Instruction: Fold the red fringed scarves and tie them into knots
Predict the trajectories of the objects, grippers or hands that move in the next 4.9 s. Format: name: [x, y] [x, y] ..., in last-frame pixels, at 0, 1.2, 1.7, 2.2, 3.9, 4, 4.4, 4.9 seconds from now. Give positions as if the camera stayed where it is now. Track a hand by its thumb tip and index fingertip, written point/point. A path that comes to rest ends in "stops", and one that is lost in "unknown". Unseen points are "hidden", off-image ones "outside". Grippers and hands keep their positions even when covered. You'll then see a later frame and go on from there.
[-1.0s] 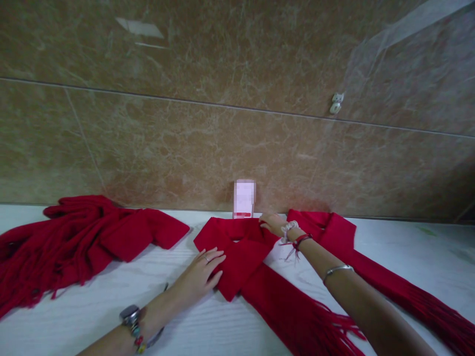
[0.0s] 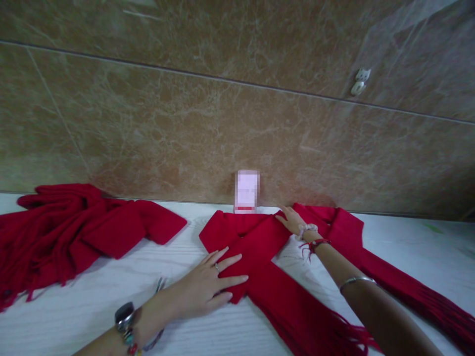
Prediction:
red fringed scarf: [256, 262] [350, 260] [354, 234] stops
red fringed scarf: hidden hidden hidden hidden hidden hidden [139, 221] [112, 222]
left hand: [229, 295]/[249, 281] [268, 227]/[266, 213] [303, 216]/[302, 207] [298, 213]/[291, 201] [321, 253]/[325, 238] [298, 255]/[307, 240] [99, 233]/[103, 213] [69, 224]/[68, 206]
right hand: [277, 214]/[275, 206] [386, 210]/[385, 196] [361, 202]/[359, 195] unknown

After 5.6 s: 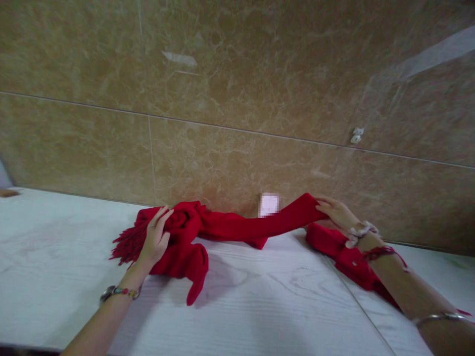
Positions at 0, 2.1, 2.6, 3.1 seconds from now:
red fringed scarf: [245, 227] [237, 250] [234, 227] [260, 265]
left hand: [172, 227]/[178, 208] [156, 222]/[169, 215] [127, 230]/[155, 215] [195, 233]/[207, 225]
right hand: [314, 206]/[312, 199] [300, 263]/[284, 244] [309, 228]/[294, 224] [290, 255]/[268, 243]

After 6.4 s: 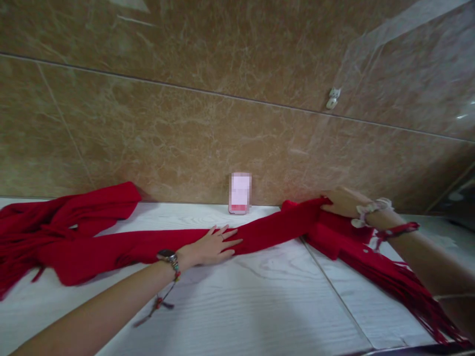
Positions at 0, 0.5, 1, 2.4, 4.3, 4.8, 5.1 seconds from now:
red fringed scarf: [200, 242] [228, 233] [203, 240] [172, 246] [267, 257] [264, 252] [266, 257]
left hand: [233, 252]/[241, 241] [216, 238]/[224, 230] unknown

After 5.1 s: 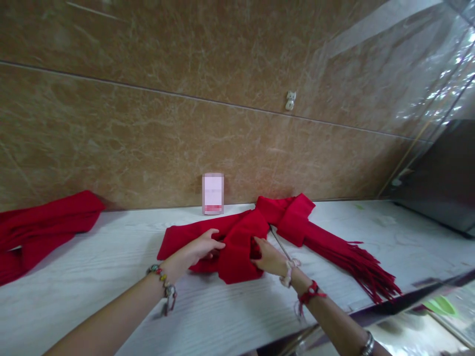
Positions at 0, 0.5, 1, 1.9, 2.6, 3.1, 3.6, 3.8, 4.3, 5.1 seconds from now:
red fringed scarf: [237, 252] [240, 244] [236, 253] [220, 267] [217, 259] [217, 253] [216, 254] [218, 254] [216, 255] [225, 258]
left hand: [224, 247]/[222, 234] [216, 238]/[219, 222] [206, 234]/[205, 233] [178, 237]/[181, 223] [208, 237]/[215, 226] [202, 243]/[209, 232] [187, 243]/[184, 225] [185, 231]/[180, 217] [182, 228]/[185, 216] [214, 267]/[220, 249]
right hand: [249, 262]/[245, 245] [298, 237]/[293, 237] [254, 260]/[252, 254] [244, 248]/[239, 240] [233, 216]/[233, 217] [230, 233]/[229, 221] [259, 294]/[235, 281] [248, 279]/[230, 270] [220, 288]/[210, 261] [223, 219]/[219, 222]

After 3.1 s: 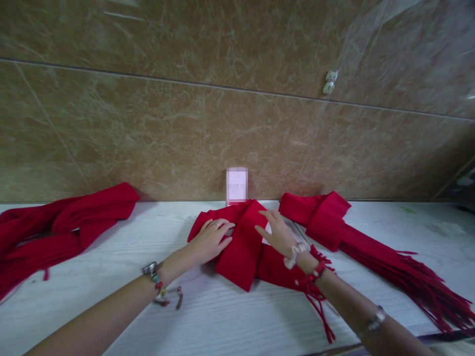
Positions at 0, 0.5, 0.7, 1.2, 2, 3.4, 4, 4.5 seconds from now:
red fringed scarf: [243, 249] [242, 249] [243, 249] [243, 251] [251, 256] [254, 253] stops
left hand: [228, 238]/[234, 227] [213, 236]/[209, 218] [211, 225]/[205, 211] [209, 222]/[210, 209] [241, 263]/[246, 245] [242, 254]/[246, 232] [215, 221]/[217, 209] [211, 225]/[207, 218]
right hand: [256, 230]/[255, 217] [290, 298]/[263, 280] [279, 282]/[259, 269] [247, 286]/[236, 257] [247, 215]/[243, 217] [255, 221]/[254, 215] unknown

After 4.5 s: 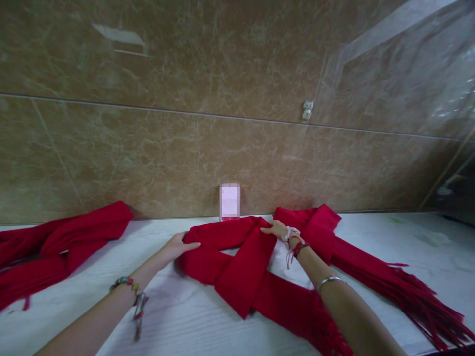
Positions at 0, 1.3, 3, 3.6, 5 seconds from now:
red fringed scarf: [246, 269] [325, 233] [321, 228] stops
red fringed scarf: [70, 237] [70, 237] [70, 237] [70, 237] [169, 265]
left hand: [203, 242]/[200, 236] [279, 209]/[277, 207] [212, 256]/[225, 241] [38, 282]/[43, 264] [101, 269]/[111, 242]
right hand: [257, 228]/[258, 230] [324, 203]/[326, 204] unknown

